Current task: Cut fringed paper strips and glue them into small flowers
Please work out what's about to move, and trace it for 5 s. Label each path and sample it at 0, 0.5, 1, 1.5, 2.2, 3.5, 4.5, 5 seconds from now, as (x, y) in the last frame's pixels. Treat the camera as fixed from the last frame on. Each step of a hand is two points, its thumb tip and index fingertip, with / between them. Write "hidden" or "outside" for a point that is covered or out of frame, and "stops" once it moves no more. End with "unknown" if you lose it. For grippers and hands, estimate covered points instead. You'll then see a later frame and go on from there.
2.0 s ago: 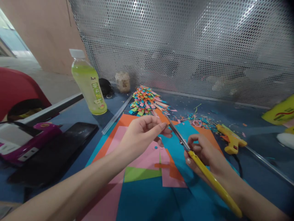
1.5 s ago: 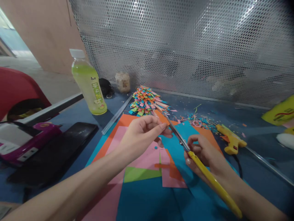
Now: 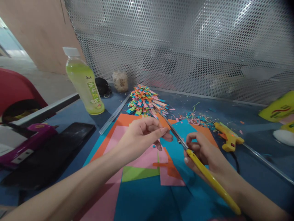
yellow-handled scissors: (191, 155) (192, 154) (193, 138) (189, 150) (188, 152) stops
orange paper strip: (163, 122) (164, 122) (162, 121) (157, 114) (161, 119) (161, 121) stops
left hand: (169, 129)/(166, 135) (170, 130)/(165, 136) (166, 125)/(165, 133) (161, 119)/(160, 126) (166, 125)/(163, 131) (167, 127)/(164, 134) (166, 127)/(164, 134) (164, 127)/(164, 134)
right hand: (179, 158)/(186, 148) (180, 157)/(188, 148) (183, 139)/(192, 133) (179, 154)/(184, 142) (179, 155)/(183, 144) (178, 157)/(183, 144) (178, 157)/(184, 146) (179, 159)/(185, 147)

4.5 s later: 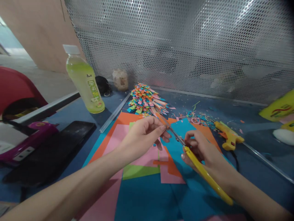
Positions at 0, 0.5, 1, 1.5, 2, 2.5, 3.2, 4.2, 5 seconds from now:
yellow-handled scissors: (188, 151) (188, 151) (189, 151) (188, 152) (188, 151) (187, 152) (187, 151) (197, 124) (197, 122)
left hand: (166, 126)/(164, 132) (165, 125)/(165, 132) (162, 124)/(163, 134) (160, 122)/(163, 130) (163, 124)/(164, 132) (163, 124)/(165, 132) (165, 127)/(165, 137) (150, 132)/(152, 129) (157, 124)/(162, 116)
right hand: (178, 155)/(184, 145) (179, 157)/(185, 146) (179, 157)/(186, 147) (178, 158)/(186, 148) (177, 157)/(185, 148) (178, 157)/(185, 148) (179, 153)/(186, 147) (191, 125)/(201, 123) (192, 121)/(201, 121)

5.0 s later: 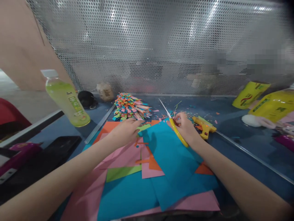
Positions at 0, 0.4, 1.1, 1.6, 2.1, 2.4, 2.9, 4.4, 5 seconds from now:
left hand: (139, 128)/(144, 121) (155, 121)/(158, 113) (157, 122)/(161, 111) (152, 122)/(158, 110) (156, 122)/(162, 112) (155, 121)/(159, 114) (155, 120)/(157, 115) (159, 121)/(165, 117) (156, 120)/(164, 110)

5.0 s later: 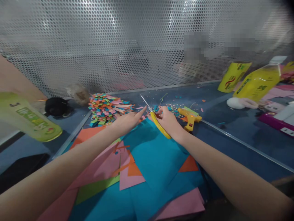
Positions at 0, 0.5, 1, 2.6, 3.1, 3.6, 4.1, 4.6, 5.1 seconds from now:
left hand: (137, 121)/(145, 108) (139, 121)/(146, 118) (132, 121)/(139, 108) (136, 123)/(139, 107) (147, 111)/(150, 104) (137, 112)/(137, 110) (124, 126)/(130, 116) (124, 124)/(130, 113) (124, 121)/(124, 123)

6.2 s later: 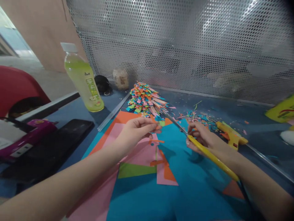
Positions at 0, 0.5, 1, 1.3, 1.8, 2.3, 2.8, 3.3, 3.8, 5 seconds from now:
yellow-handled scissors: (192, 139) (191, 138) (191, 140) (189, 142) (187, 145) (187, 145) (187, 145) (188, 139) (192, 132) (190, 133)
orange paper strip: (157, 125) (157, 123) (158, 119) (158, 116) (162, 124) (163, 124) (163, 125) (162, 125) (144, 116) hidden
left hand: (158, 124)/(156, 126) (157, 124)/(156, 125) (155, 123)/(155, 118) (154, 122)/(153, 119) (162, 127)/(158, 129) (162, 127)/(158, 131) (161, 127)/(158, 131) (161, 127)/(158, 131) (140, 119)/(145, 119) (142, 133)/(147, 122)
right hand: (184, 144)/(188, 136) (183, 143)/(188, 136) (182, 142)/(186, 135) (181, 144)/(185, 137) (179, 147)/(183, 141) (179, 146)/(184, 140) (179, 147)/(184, 140) (181, 142)/(188, 136) (186, 131)/(195, 130) (185, 133)/(195, 131)

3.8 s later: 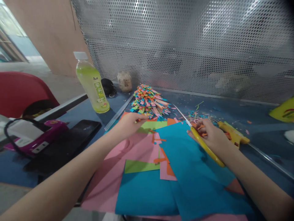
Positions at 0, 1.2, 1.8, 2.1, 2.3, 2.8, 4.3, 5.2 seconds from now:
yellow-handled scissors: (194, 131) (192, 132) (188, 134) (187, 134) (187, 134) (186, 133) (194, 125) (185, 134)
pink paper sheet: (140, 147) (142, 148) (140, 140) (139, 136) (138, 139) (138, 138) (141, 140) (145, 130)
left hand: (144, 119)/(148, 119) (145, 133)/(150, 122) (143, 129)/(146, 117) (147, 129)/(146, 114) (146, 129)/(142, 118) (146, 122)/(141, 118) (157, 129)/(157, 118) (156, 142)/(158, 141)
right hand: (187, 130)/(196, 129) (186, 132)/(196, 130) (184, 134)/(194, 131) (184, 134)/(193, 132) (185, 132)/(193, 131) (185, 133)/(193, 131) (190, 125)/(198, 122) (181, 136)/(188, 130)

